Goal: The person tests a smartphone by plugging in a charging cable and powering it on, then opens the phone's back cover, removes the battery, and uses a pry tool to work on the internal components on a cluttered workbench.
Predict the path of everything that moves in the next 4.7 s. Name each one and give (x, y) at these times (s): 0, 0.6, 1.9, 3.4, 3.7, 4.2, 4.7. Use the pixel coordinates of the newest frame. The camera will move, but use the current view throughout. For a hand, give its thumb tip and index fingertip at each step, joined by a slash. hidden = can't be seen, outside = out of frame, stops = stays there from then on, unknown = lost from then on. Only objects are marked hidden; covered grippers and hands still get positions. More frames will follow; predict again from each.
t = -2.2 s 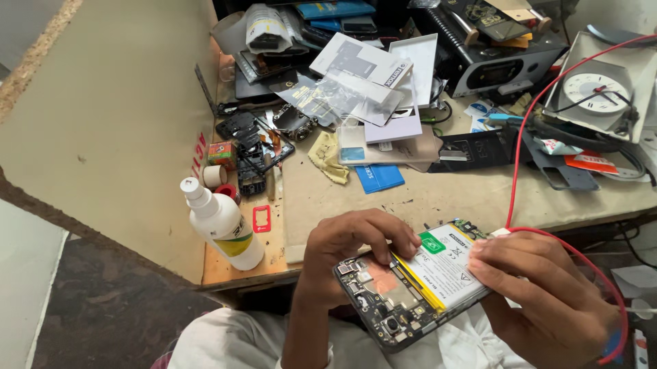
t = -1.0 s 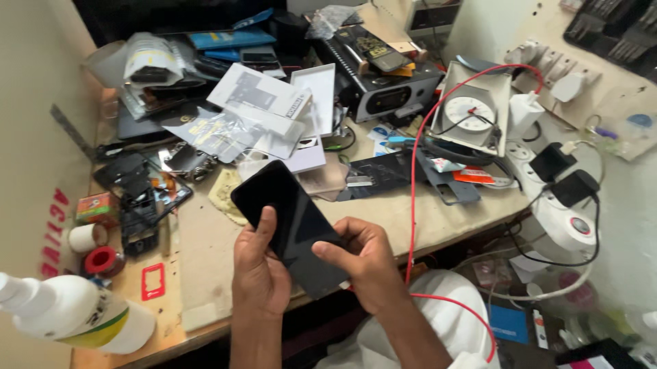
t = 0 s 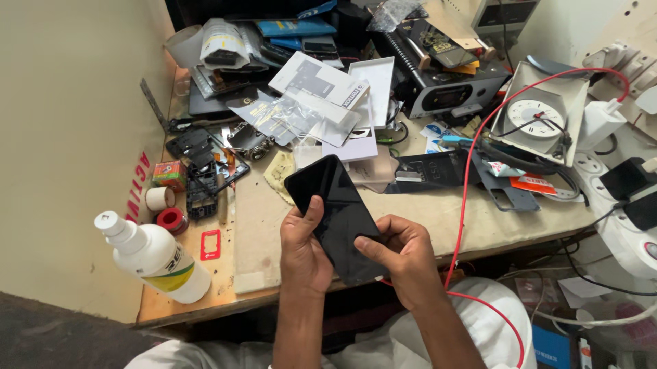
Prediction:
black smartphone with open back: (337, 218) (341, 218) (342, 219) (339, 215) (344, 196) (336, 218) (341, 224)
red charging cable: (465, 195) (465, 196) (466, 191) (463, 195) (465, 190) (461, 192) (450, 204)
left hand: (316, 199)/(324, 191) (320, 196)/(328, 190) (319, 197)/(328, 192) (319, 193)/(324, 183) (324, 208)/(315, 177) (308, 209)/(324, 182) (302, 205)/(344, 184)
right hand: (359, 242)/(369, 240) (363, 240)/(372, 238) (361, 241)/(371, 240) (356, 235)/(370, 235) (354, 228)/(365, 218) (390, 321)/(388, 269) (436, 298)/(428, 274)

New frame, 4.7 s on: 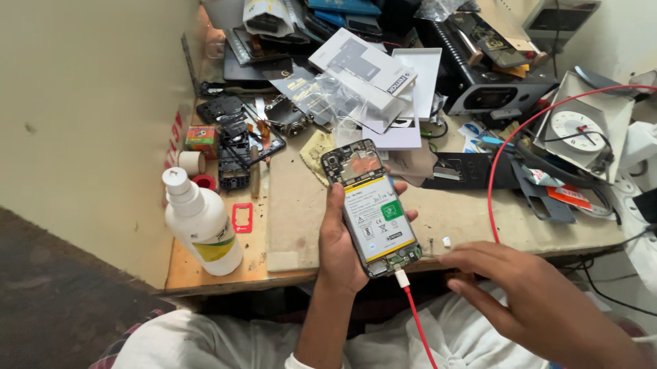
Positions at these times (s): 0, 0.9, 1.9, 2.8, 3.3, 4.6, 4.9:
black smartphone with open back: (371, 208) (386, 220) (386, 218) (393, 217) (393, 218) (445, 219) (407, 228)
red charging cable: (490, 200) (496, 188) (502, 220) (505, 227) (507, 226) (502, 213) (504, 220)
left hand: (332, 185)/(377, 168) (369, 196)/(372, 179) (368, 186)/(384, 172) (373, 183)/(387, 173) (378, 185)/(385, 171) (438, 219)/(430, 177) (366, 193)/(442, 198)
right hand: (458, 291)/(450, 267) (400, 223)/(383, 191) (431, 273)/(419, 281) (420, 267)/(401, 255) (415, 268)/(405, 247) (469, 293)/(441, 273) (456, 289)/(422, 277)

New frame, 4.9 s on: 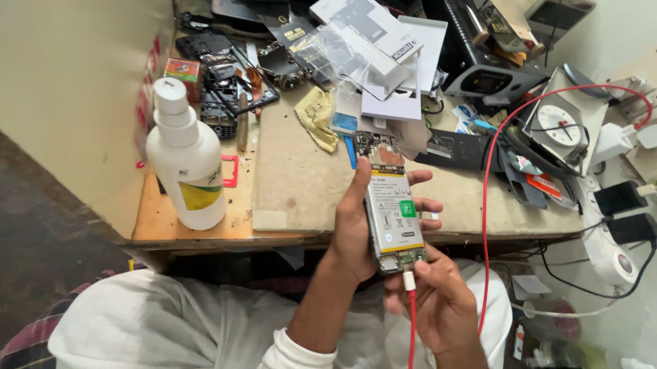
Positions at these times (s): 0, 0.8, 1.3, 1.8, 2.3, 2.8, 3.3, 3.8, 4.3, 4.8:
black smartphone with open back: (390, 201) (422, 205) (441, 215) (434, 211) (394, 212) (383, 217) (382, 259) (383, 262) (382, 256) (374, 229)
red charging cable: (486, 200) (484, 199) (484, 197) (484, 197) (481, 201) (480, 204) (481, 203) (480, 203) (479, 204) (478, 211)
left hand: (355, 160)/(428, 175) (371, 170)/(404, 154) (431, 212)/(439, 182) (427, 205)/(438, 176) (392, 186)/(413, 181) (380, 197)/(400, 182) (363, 240)/(392, 228) (379, 244)/(375, 189) (387, 239)/(379, 195) (371, 201)/(362, 180)
right hand: (430, 264)/(399, 251) (432, 260)/(404, 242) (445, 297)/(412, 252) (431, 277)/(410, 244) (428, 268)/(408, 236) (415, 288)/(412, 256) (393, 315)/(426, 290) (402, 313)/(425, 286) (401, 311)/(423, 285) (392, 309)/(430, 264)

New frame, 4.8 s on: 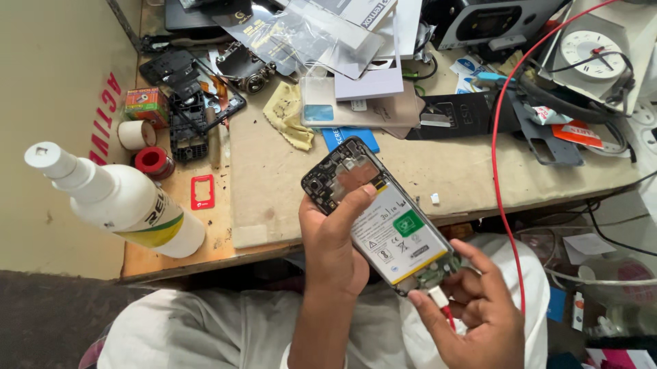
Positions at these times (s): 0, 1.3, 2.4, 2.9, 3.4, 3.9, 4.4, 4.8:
black smartphone with open back: (381, 216) (422, 193) (412, 183) (394, 179) (386, 162) (358, 148) (341, 144) (345, 147)
red charging cable: (496, 179) (494, 157) (496, 167) (495, 167) (494, 164) (493, 149) (494, 128) (475, 129)
left hand: (366, 190)/(356, 168) (371, 145)/(394, 133) (395, 164)/(392, 136) (380, 157)/(376, 126) (339, 143)/(356, 120) (303, 144)/(364, 115) (295, 153)/(339, 114) (301, 152)/(329, 115)
right hand: (415, 295)/(453, 242) (440, 187)/(413, 186) (444, 211)/(392, 212) (426, 236)/(399, 205) (416, 221)/(392, 193) (429, 162)/(374, 172) (476, 155)/(452, 173) (359, 148)/(364, 77)

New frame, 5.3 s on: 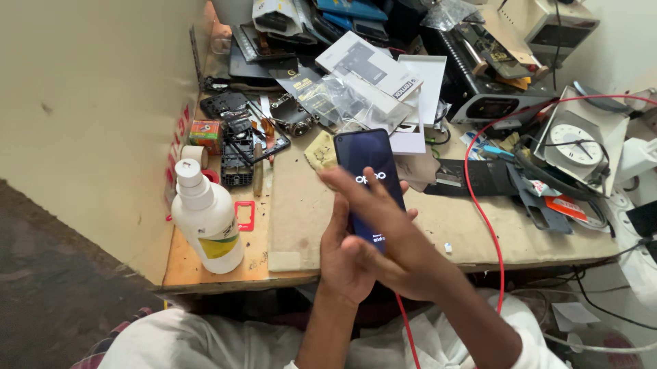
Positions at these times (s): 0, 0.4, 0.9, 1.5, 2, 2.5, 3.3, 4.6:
black smartphone with open back: (372, 190) (379, 199) (384, 199) (374, 194) (373, 194) (372, 196) stops
red charging cable: (473, 195) (467, 128) (474, 197) (478, 205) (477, 204) (481, 209) (483, 211) (485, 213)
right hand: (347, 237)/(341, 177) (401, 148)/(394, 124) (392, 137)/(388, 135) (333, 281)/(324, 189) (395, 303)/(376, 256) (399, 307)/(372, 267) (423, 263)/(412, 247) (413, 266)/(415, 239)

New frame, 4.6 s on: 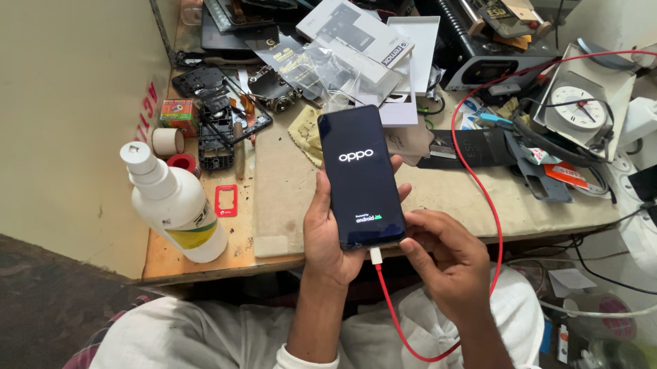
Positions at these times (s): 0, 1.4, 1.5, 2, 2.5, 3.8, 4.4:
black smartphone with open back: (361, 176) (362, 174) (368, 176) (382, 178) (383, 178) (373, 177) (372, 178)
left hand: (314, 171)/(367, 145) (317, 169)/(371, 143) (324, 169)/(374, 142) (342, 168)/(366, 135) (343, 170)/(370, 146) (329, 170)/(378, 147) (321, 171)/(374, 145)
right hand: (406, 242)/(408, 215) (409, 254)/(406, 216) (414, 251)/(413, 213) (372, 164)/(385, 102) (347, 176)/(350, 111) (409, 237)/(409, 216) (409, 233)/(396, 223)

